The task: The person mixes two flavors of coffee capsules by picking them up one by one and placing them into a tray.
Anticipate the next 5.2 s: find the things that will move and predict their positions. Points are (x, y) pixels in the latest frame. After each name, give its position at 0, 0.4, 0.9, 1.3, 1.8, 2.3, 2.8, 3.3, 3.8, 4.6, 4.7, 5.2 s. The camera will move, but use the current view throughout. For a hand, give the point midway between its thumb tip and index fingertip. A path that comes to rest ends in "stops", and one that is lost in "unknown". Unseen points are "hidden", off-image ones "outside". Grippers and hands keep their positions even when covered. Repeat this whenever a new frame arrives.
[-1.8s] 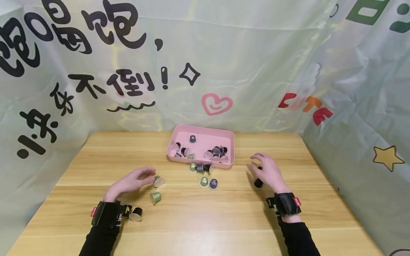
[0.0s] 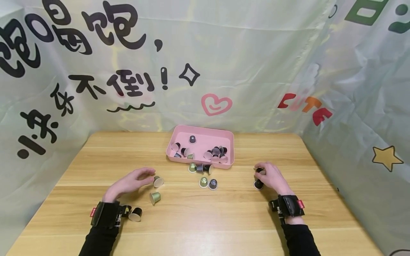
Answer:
black coffee capsule: (259, 171) (259, 166) (242, 154) (229, 150) (227, 153) hidden hidden hidden hidden hidden hidden hidden
black coffee capsule: (136, 214) (136, 214) (136, 214) (136, 214) (136, 214) (136, 214) (136, 214) (136, 214) (136, 214) (131, 205) (130, 205) (134, 201)
left hand: (157, 176) (157, 177) (157, 177) (157, 177) (157, 177) (155, 176) (146, 196) (144, 203) (143, 203) (145, 195) (142, 198) (138, 202)
right hand: (259, 172) (258, 166) (240, 154) (229, 151) (228, 155) (229, 157) (231, 157) (232, 157) stops

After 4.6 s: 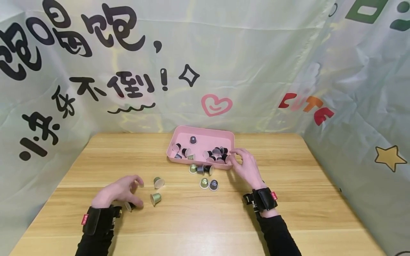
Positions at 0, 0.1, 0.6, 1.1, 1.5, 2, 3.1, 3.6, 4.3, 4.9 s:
black coffee capsule: (130, 206) (129, 206) (133, 202) (132, 195) (137, 182) (168, 153) (185, 144) stops
left hand: (145, 196) (143, 199) (139, 203) (136, 201) (146, 189) (180, 156) (165, 156) (158, 165) (161, 169) (163, 171)
right hand: (234, 155) (234, 155) (235, 156) (235, 155) (235, 155) (235, 155) (245, 155) (253, 168) (257, 185) (256, 186)

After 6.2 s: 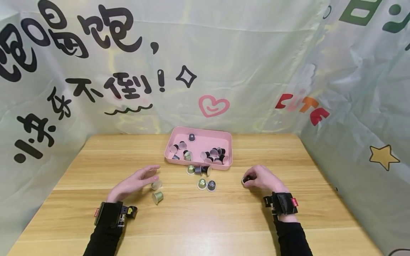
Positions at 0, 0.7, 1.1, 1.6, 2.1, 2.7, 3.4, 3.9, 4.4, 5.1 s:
black coffee capsule: (247, 180) (238, 164) (221, 148) (211, 141) stops
green coffee capsule: (156, 185) (156, 185) (156, 185) (156, 185) (156, 185) (156, 185) (156, 185) (156, 185) (152, 183) (146, 172)
right hand: (247, 184) (238, 166) (222, 147) (213, 141) (217, 146) (235, 154) stops

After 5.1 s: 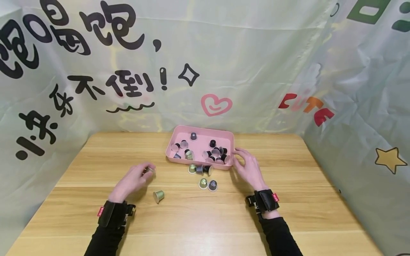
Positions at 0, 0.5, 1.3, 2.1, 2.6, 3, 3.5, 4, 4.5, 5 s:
green coffee capsule: (147, 171) (158, 156) (184, 145) (198, 148) stops
green coffee capsule: (158, 196) (158, 196) (158, 196) (158, 196) (158, 196) (158, 196) (158, 196) (159, 195) (160, 189) (164, 187)
left hand: (156, 172) (169, 160) (190, 151) (181, 158) (168, 187) (165, 202) (164, 204) (166, 202) (169, 196) (175, 190)

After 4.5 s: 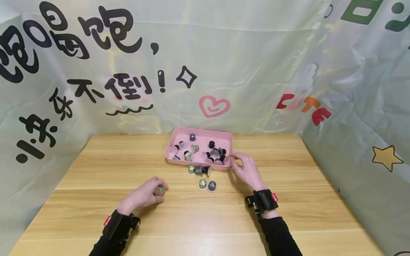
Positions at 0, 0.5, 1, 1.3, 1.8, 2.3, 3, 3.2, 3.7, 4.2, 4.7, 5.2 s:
green coffee capsule: (160, 191) (163, 188) (165, 185) (166, 182) (168, 176) (171, 172) (173, 168) (173, 169) (170, 171) (167, 173) (165, 173) (162, 170)
left hand: (169, 197) (174, 191) (177, 188) (178, 184) (180, 178) (183, 172) (185, 168) (185, 169) (183, 172) (180, 173) (178, 174) (174, 168)
right hand: (233, 159) (233, 159) (232, 160) (232, 160) (232, 160) (231, 161) (231, 161) (231, 161) (227, 169) stops

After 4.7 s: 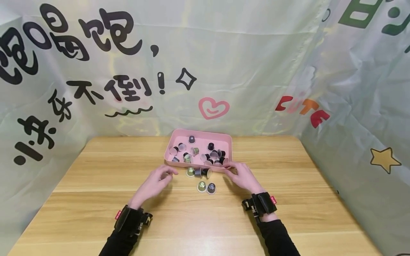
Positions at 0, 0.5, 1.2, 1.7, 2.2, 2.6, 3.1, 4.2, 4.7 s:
green coffee capsule: (165, 175) (161, 172) (157, 167) (151, 163) (148, 163) (150, 166) (154, 165) (184, 152) (184, 152)
left hand: (178, 176) (173, 170) (167, 166) (162, 162) (156, 158) (158, 166) (162, 166) (171, 162) (170, 165)
right hand: (226, 170) (226, 170) (226, 170) (226, 170) (226, 170) (226, 170) (226, 170) (228, 167) (220, 180)

